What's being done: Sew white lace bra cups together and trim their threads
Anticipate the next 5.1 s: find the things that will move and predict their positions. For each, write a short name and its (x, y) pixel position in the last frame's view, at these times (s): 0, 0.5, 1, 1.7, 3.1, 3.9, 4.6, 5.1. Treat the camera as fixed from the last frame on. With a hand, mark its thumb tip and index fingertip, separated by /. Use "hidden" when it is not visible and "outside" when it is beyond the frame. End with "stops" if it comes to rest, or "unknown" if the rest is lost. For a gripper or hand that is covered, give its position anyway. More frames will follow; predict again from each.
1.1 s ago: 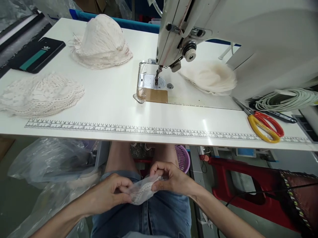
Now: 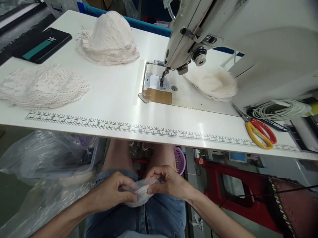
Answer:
white lace bra cup: (140, 192) (140, 192) (139, 195) (139, 193) (140, 198) (143, 198) (143, 198) (147, 197)
left hand: (138, 199)/(137, 203) (139, 202)/(134, 205) (136, 202)/(131, 207) (139, 192)/(130, 202) (141, 198)/(130, 204) (151, 199)/(134, 197) (154, 193)/(138, 197) (156, 188)/(138, 187)
right hand: (147, 196)/(146, 184) (144, 197)/(143, 187) (145, 200)/(145, 194) (145, 200)/(148, 197) (142, 202)/(147, 197) (146, 197)/(148, 194) (148, 197)/(151, 193) (152, 195)/(155, 191)

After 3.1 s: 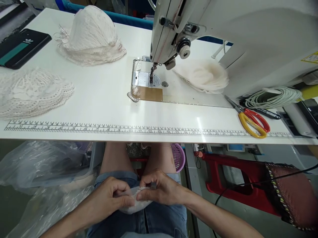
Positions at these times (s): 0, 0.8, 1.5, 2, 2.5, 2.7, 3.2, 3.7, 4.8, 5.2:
white lace bra cup: (135, 200) (138, 200) (138, 200) (142, 198) (161, 192) (152, 189) (149, 192) (143, 197) (141, 194) (141, 193)
red and yellow scissors: (248, 118) (248, 118) (248, 118) (248, 118) (248, 118) (249, 118) (259, 134) (183, 195) (181, 198) (180, 196)
left hand: (136, 200)/(126, 207) (146, 200)/(129, 200) (149, 194)/(133, 199) (150, 189)/(134, 189) (164, 188)/(153, 188) (162, 182)/(149, 182) (153, 188)/(150, 186) (145, 194)/(147, 194) (145, 190)/(147, 191) (144, 190)/(146, 191)
right hand: (136, 204)/(142, 198) (140, 199)/(144, 195) (143, 198)/(147, 193) (147, 196)/(151, 191) (243, 149)/(237, 148) (262, 121)/(260, 120) (269, 143)/(270, 135) (185, 202)/(177, 186) (186, 203)/(178, 190) (184, 202)/(177, 189)

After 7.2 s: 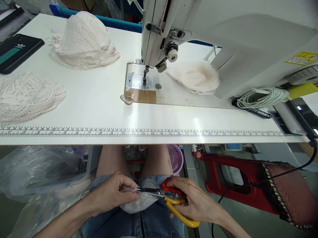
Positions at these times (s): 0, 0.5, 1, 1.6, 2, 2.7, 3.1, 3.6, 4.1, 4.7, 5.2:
left hand: (141, 196)/(138, 206) (142, 195)/(141, 202) (144, 193)/(137, 205) (144, 196)/(127, 202) (143, 195)/(136, 204) (143, 195)/(141, 202) (143, 196)/(137, 205) (143, 195)/(135, 205) (143, 197)/(132, 205) (142, 198)/(138, 205) (143, 196)/(135, 204)
right hand: (170, 210)/(167, 191) (171, 211)/(168, 191) (167, 212)/(165, 190) (169, 210)/(164, 188) (170, 211)/(165, 189) (170, 213)/(167, 191) (168, 216)/(165, 192) (167, 219)/(165, 194) (168, 210)/(164, 194) (168, 217)/(164, 193) (170, 206)/(164, 192)

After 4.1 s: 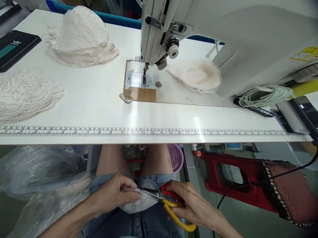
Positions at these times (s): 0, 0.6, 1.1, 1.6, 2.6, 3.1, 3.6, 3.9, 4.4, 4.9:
white lace bra cup: (141, 198) (141, 199) (140, 199) (140, 199) (140, 200) (140, 200) (140, 198) (136, 193) (140, 227) (136, 224)
red and yellow scissors: (169, 201) (169, 200) (169, 199) (169, 202) (169, 202) (169, 202) (169, 201) (205, 170) (213, 118) (213, 118)
left hand: (143, 196)/(132, 204) (142, 198)/(137, 205) (143, 195)/(134, 204) (142, 197)/(134, 205) (141, 197)/(139, 206) (142, 197)/(142, 204) (142, 197)/(143, 201) (141, 190)/(140, 192) (147, 212)/(144, 211) (142, 217)/(135, 211)
right hand: (168, 210)/(164, 193) (168, 216)/(164, 192) (170, 205)/(164, 191) (164, 215)/(165, 196) (165, 219)/(164, 194) (164, 215)/(164, 195) (166, 213)/(164, 192) (196, 176)/(197, 163) (200, 162)/(195, 147) (140, 223)/(150, 212)

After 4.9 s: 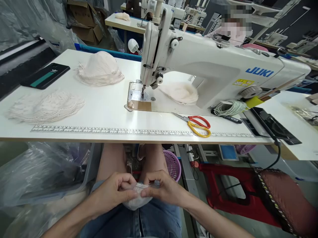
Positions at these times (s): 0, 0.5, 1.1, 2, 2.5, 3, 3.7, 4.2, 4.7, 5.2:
white lace bra cup: (137, 197) (136, 189) (134, 190) (132, 185) (97, 110) (108, 69) (100, 69) stops
white lace piece: (48, 106) (48, 106) (48, 106) (48, 106) (48, 106) (48, 106) (64, 114) (69, 113) (61, 112) (64, 115)
left hand: (141, 194)/(135, 194) (140, 176)/(137, 187) (131, 186)/(131, 193) (119, 183)/(120, 187) (57, 89)/(77, 90) unknown
right hand: (140, 196)/(147, 194) (138, 181)/(141, 182) (133, 184)/(136, 183) (131, 173)/(137, 175) (100, 59)/(106, 72) (109, 43)/(112, 44) (83, 97)/(80, 98) (78, 98)/(78, 104) (78, 98)/(75, 103) (74, 105)/(69, 103)

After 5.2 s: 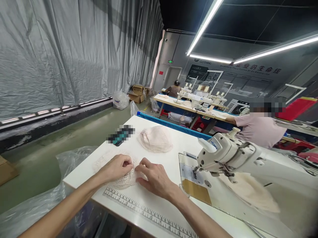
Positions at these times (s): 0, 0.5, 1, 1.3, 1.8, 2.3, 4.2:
white lace piece: (117, 171) (116, 167) (116, 169) (117, 170) (123, 166) (231, 235) outside
left hand: (133, 165)/(128, 171) (132, 169)/(130, 173) (131, 166)/(124, 165) (131, 168)/(124, 166) (121, 183)/(122, 180) (181, 210)/(185, 200) (291, 211)/(282, 215)
right hand: (140, 175)/(137, 171) (143, 167)/(138, 170) (141, 168)/(135, 169) (142, 170)/(136, 172) (181, 164)/(170, 164) outside/(242, 231) outside

